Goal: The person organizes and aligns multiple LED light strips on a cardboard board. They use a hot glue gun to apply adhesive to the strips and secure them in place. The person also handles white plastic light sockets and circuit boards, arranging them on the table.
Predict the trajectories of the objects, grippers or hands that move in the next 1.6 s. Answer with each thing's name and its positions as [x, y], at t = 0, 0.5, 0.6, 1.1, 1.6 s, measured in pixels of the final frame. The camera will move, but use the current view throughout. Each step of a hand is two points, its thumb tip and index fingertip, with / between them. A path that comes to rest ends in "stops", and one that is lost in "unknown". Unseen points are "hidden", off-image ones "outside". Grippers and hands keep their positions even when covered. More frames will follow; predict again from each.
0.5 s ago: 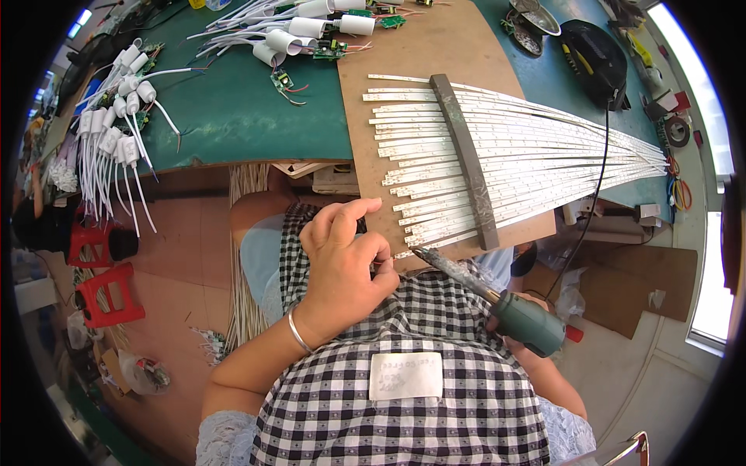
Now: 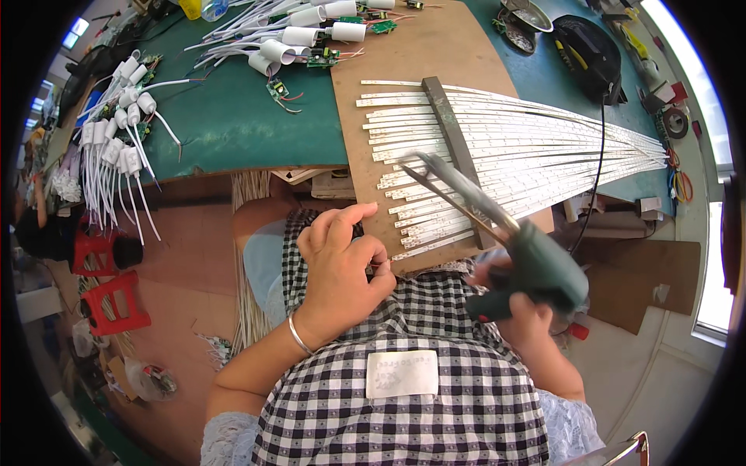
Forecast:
green soldering gun: [527, 254] [484, 220] [483, 220] [483, 218] [524, 292]
small circuit board with wires: [372, 270] [358, 268] [354, 266] hidden hidden
right hand: [512, 300]/[492, 249] [477, 266]/[460, 201] [475, 266]/[460, 202] [474, 264]/[462, 203] [502, 315]/[487, 284]

